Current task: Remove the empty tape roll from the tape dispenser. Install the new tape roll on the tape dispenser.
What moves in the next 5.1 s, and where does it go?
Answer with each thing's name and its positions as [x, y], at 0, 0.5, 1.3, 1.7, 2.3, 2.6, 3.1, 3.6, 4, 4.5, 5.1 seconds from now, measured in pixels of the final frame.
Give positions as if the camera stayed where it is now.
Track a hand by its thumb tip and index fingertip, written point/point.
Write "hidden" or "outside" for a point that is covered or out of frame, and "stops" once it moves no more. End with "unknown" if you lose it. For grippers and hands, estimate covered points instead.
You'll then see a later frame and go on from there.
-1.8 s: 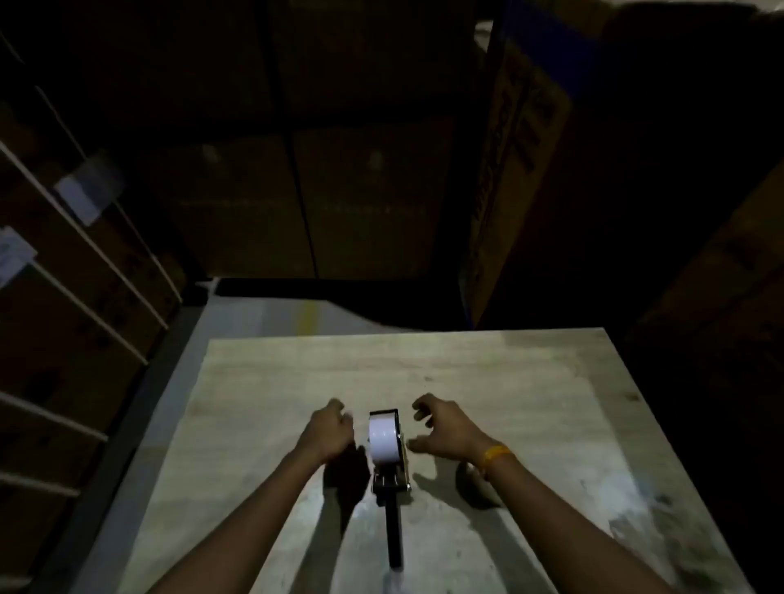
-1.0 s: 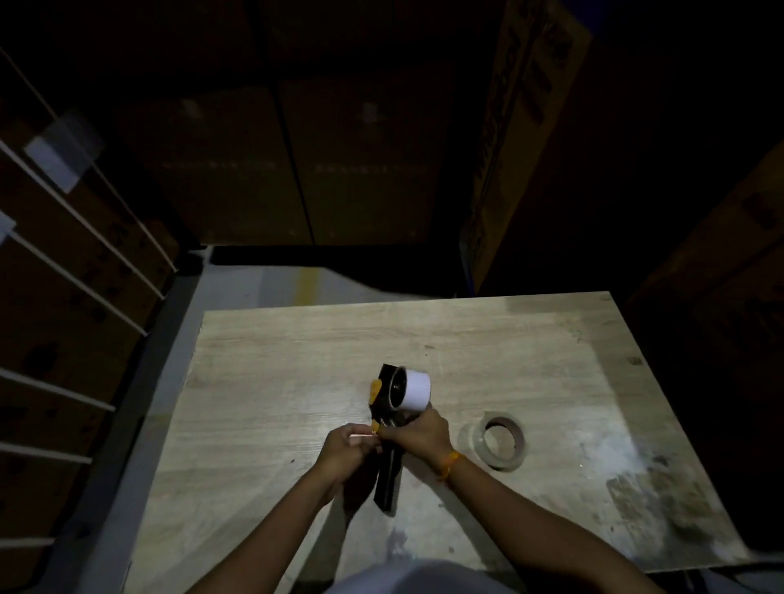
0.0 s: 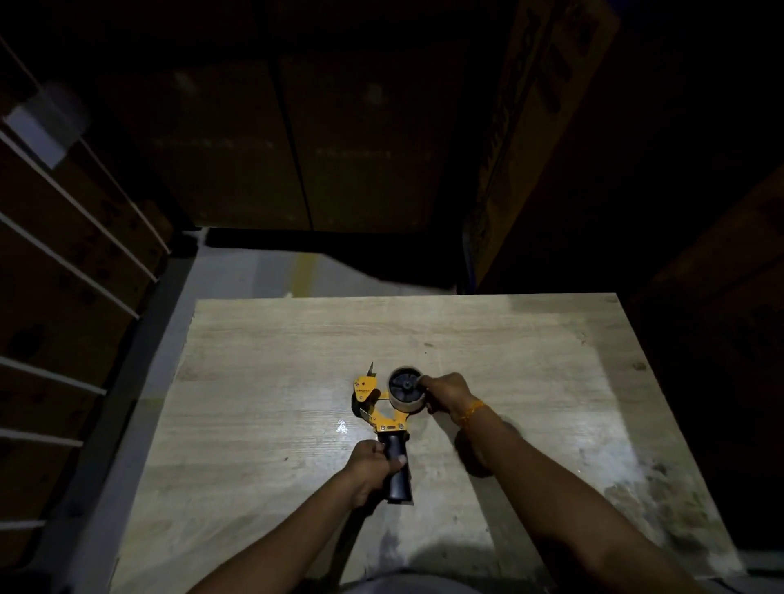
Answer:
yellow and black tape dispenser: [388, 421] [391, 423] [393, 423] [389, 425] [387, 434] [376, 437] [383, 450] [388, 439] [396, 442] [396, 433] [390, 437]
empty white cardboard tape core: [408, 389] [406, 390] [404, 385] [399, 382] [396, 390] [390, 388] [385, 395] [389, 382] [419, 382] [467, 389] [462, 397]
left hand: [403, 463]/[392, 462] [379, 397]/[370, 408] [408, 395]/[403, 399] [400, 393]/[394, 397] [380, 386]/[379, 395] [415, 388]/[386, 372] [409, 402]/[374, 392] [418, 388]/[367, 370] [439, 397]/[416, 366] [408, 437]/[398, 431] [390, 490]/[372, 503]
right hand: [419, 382]/[425, 399] [417, 387]/[430, 395] [423, 385]/[431, 381] [410, 376]/[418, 375] [408, 412]/[405, 376] [403, 415]/[395, 377] [386, 420]/[384, 375] [415, 411]/[422, 395] [425, 413]/[431, 359] [469, 413]/[497, 373] [491, 490]/[509, 429]

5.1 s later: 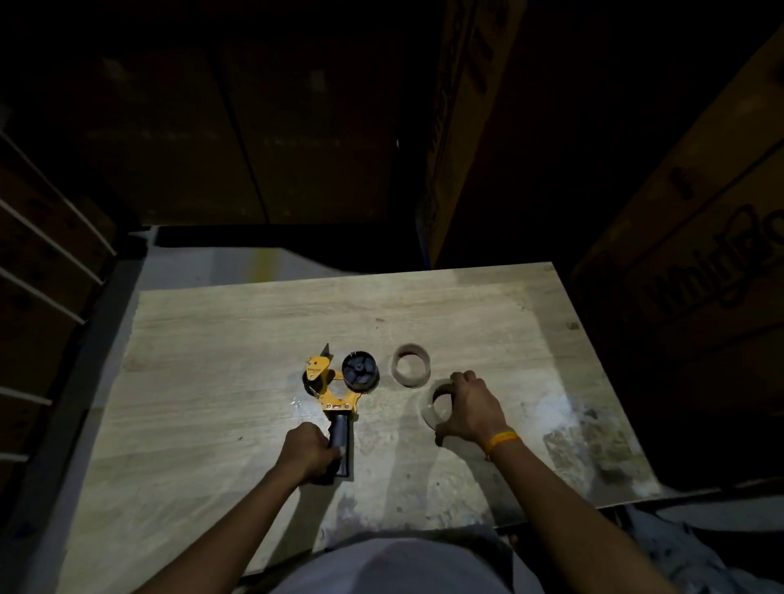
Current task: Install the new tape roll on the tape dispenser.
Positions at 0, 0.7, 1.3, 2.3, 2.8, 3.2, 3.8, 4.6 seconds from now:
full roll of clear tape: [445, 405] [355, 365] stops
left hand: [341, 453]/[325, 466] [352, 459]/[336, 469] [348, 460]/[338, 466] [345, 469]/[342, 464] [302, 421]/[306, 425] [329, 378]/[324, 367] [331, 375]/[321, 354] [333, 389]/[332, 357]
right hand: [435, 440]/[451, 386] [346, 390]/[359, 339] [351, 371]/[352, 355] [326, 413]/[313, 390] [330, 437]/[356, 393] [346, 394]/[359, 368] [362, 373]/[362, 365] [369, 371]/[365, 368]

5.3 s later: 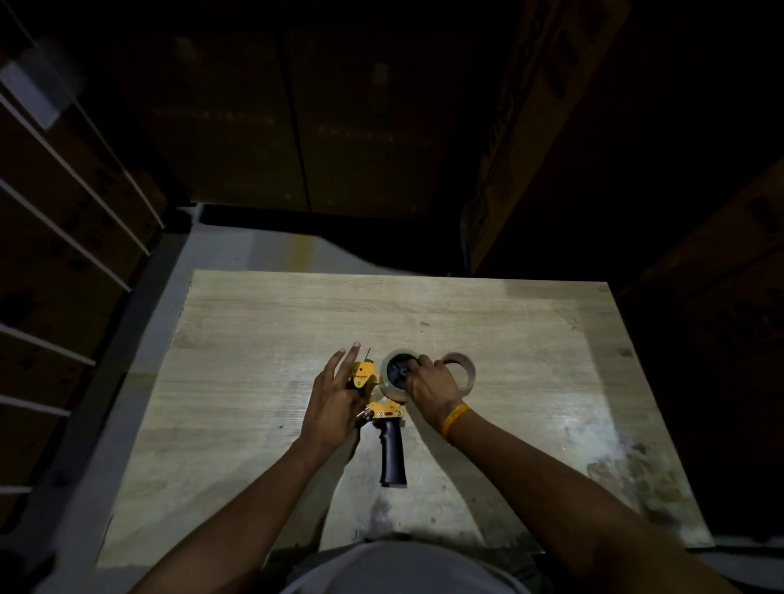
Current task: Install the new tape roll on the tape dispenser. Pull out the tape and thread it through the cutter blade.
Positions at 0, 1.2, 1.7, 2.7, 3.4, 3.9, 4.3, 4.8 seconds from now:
yellow and black tape dispenser: [386, 410] [388, 391] [383, 388] [396, 394] [394, 399] [393, 404] [400, 394] [401, 392]
full roll of clear tape: [402, 374] [394, 362] [374, 366] [389, 376] [387, 381] [386, 383] [397, 371] [400, 371]
left hand: [371, 402]/[366, 399] [346, 383]/[343, 382] [367, 332]/[361, 331] [365, 321]/[363, 320] [363, 332]/[364, 330] [363, 341]/[353, 323] [353, 318]/[364, 324] [353, 320]/[370, 327]
right hand: [419, 379]/[413, 370] [399, 426]/[409, 432] [387, 440]/[392, 439] [402, 455]/[407, 455] [402, 459]/[406, 459] [394, 414]/[404, 459] [406, 392]/[415, 445] [400, 383]/[398, 428]

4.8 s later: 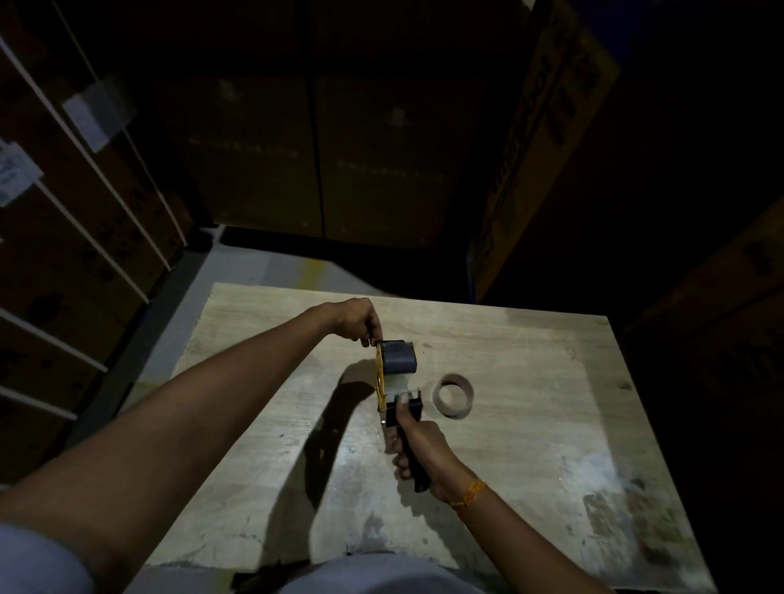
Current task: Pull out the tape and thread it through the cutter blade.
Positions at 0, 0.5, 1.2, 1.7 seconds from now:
yellow and black tape dispenser: [399, 402] [404, 395] [413, 379] [388, 394]
full roll of clear tape: [399, 382] [403, 380] [428, 357] [406, 370]
left hand: [358, 333]/[374, 342] [362, 327]/[378, 334] [329, 349]/[339, 352] [337, 415]/[327, 418]
right hand: [399, 393]/[394, 437] [404, 392]/[405, 446] [398, 413]/[404, 413] [384, 421]/[390, 428]

